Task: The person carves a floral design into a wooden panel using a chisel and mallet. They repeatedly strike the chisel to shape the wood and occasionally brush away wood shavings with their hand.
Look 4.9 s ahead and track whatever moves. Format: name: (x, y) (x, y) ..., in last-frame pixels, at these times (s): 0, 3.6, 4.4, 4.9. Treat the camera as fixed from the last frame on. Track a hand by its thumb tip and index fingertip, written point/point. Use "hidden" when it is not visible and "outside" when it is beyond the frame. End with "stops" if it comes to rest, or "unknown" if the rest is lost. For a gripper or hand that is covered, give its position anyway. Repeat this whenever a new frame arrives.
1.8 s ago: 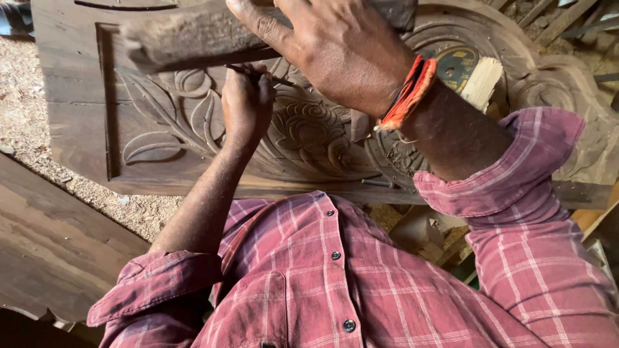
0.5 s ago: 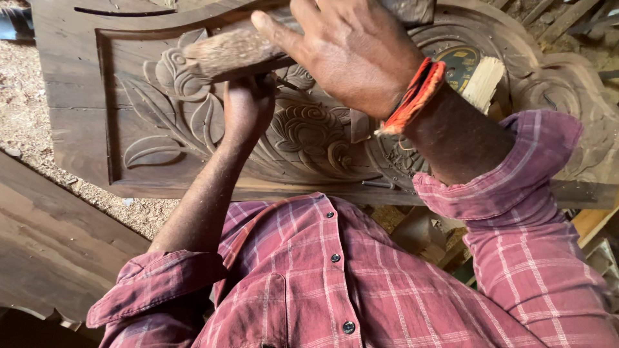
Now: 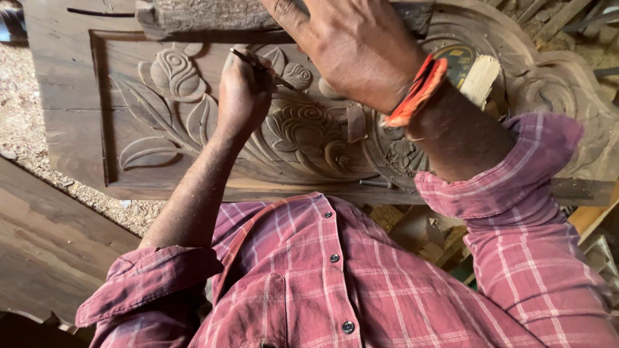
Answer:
wooden mallet stick: (276, 17) (331, 39) (333, 33) (305, 25)
thin metal chisel: (263, 69) (277, 69) (273, 68) (273, 72)
left hand: (268, 71)/(265, 71) (283, 68)/(278, 65) (281, 74)/(280, 70) (284, 77)/(275, 74)
right hand: (328, 29)/outside (338, 46)/(315, 1) (330, 60)/(308, 7) (342, 37)/outside

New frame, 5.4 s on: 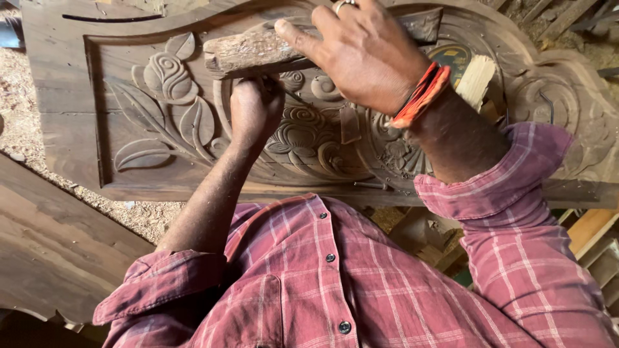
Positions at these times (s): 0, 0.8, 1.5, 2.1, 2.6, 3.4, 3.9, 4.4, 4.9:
wooden mallet stick: (314, 43) (296, 42) (303, 70) (305, 79) (388, 107) (412, 92) stops
thin metal chisel: (268, 85) (275, 88) hidden hidden (201, 128) (238, 96) (247, 101) (249, 101) (253, 100)
small folded sandpaper piece: (349, 125) (349, 125) (349, 125) (349, 125) (349, 125) (329, 72) (304, 51) (269, 61) (249, 66)
left hand: (277, 81)/(272, 77) (279, 91)/(270, 88) (279, 94)/(272, 88) (260, 90)/(253, 77) (214, 127)/(195, 102) (234, 109)/(232, 90) (239, 114)/(239, 97) (240, 119)/(242, 101) (243, 117)/(244, 100)
right hand: (315, 84)/(283, 22) (321, 52)/(271, 36) (303, 69)/(260, 63) (330, 72)/(295, 45) (379, 141)/(413, 113) (320, 92)/(331, 83) (324, 73)/(316, 78) (301, 86)/(291, 85) (296, 91)/(276, 83)

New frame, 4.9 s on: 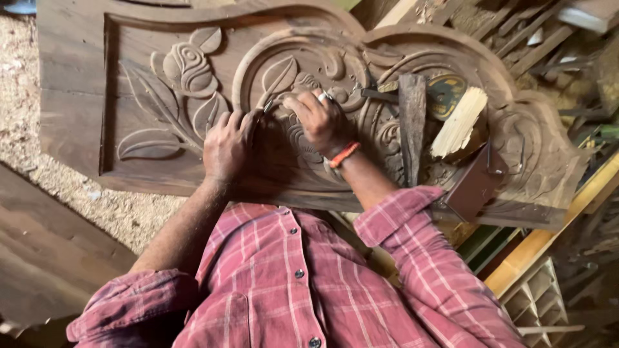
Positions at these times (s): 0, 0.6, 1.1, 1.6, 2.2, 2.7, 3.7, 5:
wooden mallet stick: (413, 126) (413, 126) (413, 126) (413, 126) (413, 126) (413, 126) (413, 126) (420, 144)
thin metal chisel: (262, 113) (263, 115) (260, 112) (257, 106) (252, 106) (255, 110) (247, 110) (261, 105)
small folded sandpaper piece: (284, 101) (309, 120) (299, 112) (290, 101) (321, 110) (330, 113) (294, 98) (372, 168)
left hand: (250, 128)/(253, 112) (250, 127)/(252, 113) (247, 125)/(252, 112) (246, 119)/(250, 106) (239, 115)/(243, 102) (246, 117)/(249, 104) (242, 113)/(247, 104) (271, 111)/(261, 100)
right hand: (307, 114)/(291, 104) (324, 115)/(306, 107) (315, 113)/(297, 102) (304, 101)/(287, 90) (316, 117)/(306, 101) (316, 114)/(311, 101) (292, 97)/(279, 83) (403, 159)/(407, 150)

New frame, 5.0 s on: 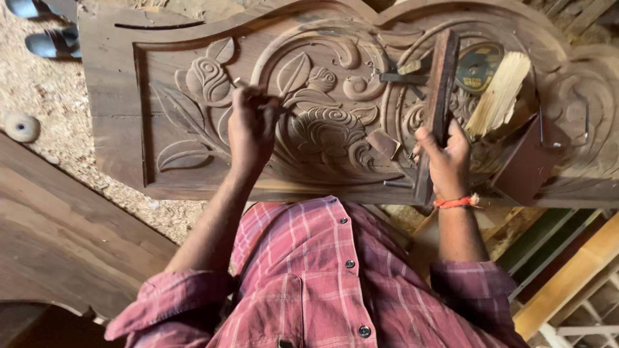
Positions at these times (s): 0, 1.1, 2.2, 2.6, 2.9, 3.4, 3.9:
wooden mallet stick: (437, 111) (390, 67) (370, 63) (347, 45) (334, 39) (322, 38) (327, 31)
thin metal chisel: (263, 98) (298, 62) (296, 61) (294, 64) (289, 69) stops
left hand: (274, 102)/(262, 93) (301, 74)/(289, 65) (298, 74)/(287, 64) (297, 76)/(285, 59) (292, 74)/(281, 66) (290, 75)/(278, 66) (287, 78)/(277, 67)
right hand: (422, 131)/(426, 121) (400, 122)/(411, 67) (380, 114)/(390, 53) (358, 78)/(354, 14) (348, 71)/(336, 19) (340, 60)/(333, 24) (336, 56)/(334, 24)

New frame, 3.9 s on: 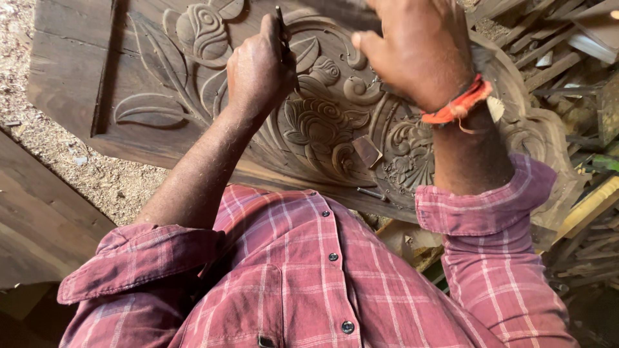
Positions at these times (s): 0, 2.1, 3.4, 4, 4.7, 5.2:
wooden mallet stick: (348, 12) hidden (361, 58) (414, 129) stops
thin metal chisel: (286, 46) (274, 50) (272, 75) (272, 122) (241, 107) (246, 107)
small folded sandpaper piece: (367, 151) (367, 151) (367, 151) (367, 151) (358, 141) (334, 112)
left hand: (284, 50)/(276, 35) (282, 59)/(271, 47) (282, 74)/(264, 61) (255, 132)/(276, 118) (246, 115)/(234, 108) (247, 115)/(239, 105)

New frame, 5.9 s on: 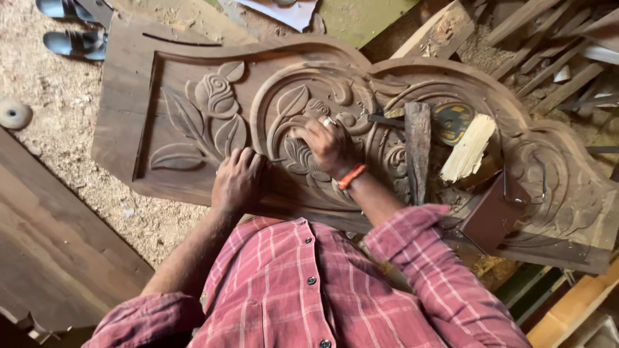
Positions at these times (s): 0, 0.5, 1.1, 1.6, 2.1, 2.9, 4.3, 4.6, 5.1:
small folded sandpaper piece: (298, 131) (319, 130) (322, 119) (313, 109) (311, 133) (314, 158) (328, 127) (321, 178) (313, 178)
left hand: (271, 164)/(263, 159) (265, 162)/(258, 156) (265, 161)/(256, 156) (263, 158)/(254, 153) (256, 160)/(259, 149) (266, 174)/(278, 158) stops
right hand: (311, 131)/(299, 128) (314, 126)/(304, 122) (315, 124)/(305, 117) (300, 109)/(294, 106) (310, 131)/(301, 130) (298, 160)/(297, 149) (307, 139)/(304, 140) (304, 177)/(301, 176) (296, 174)/(296, 174)

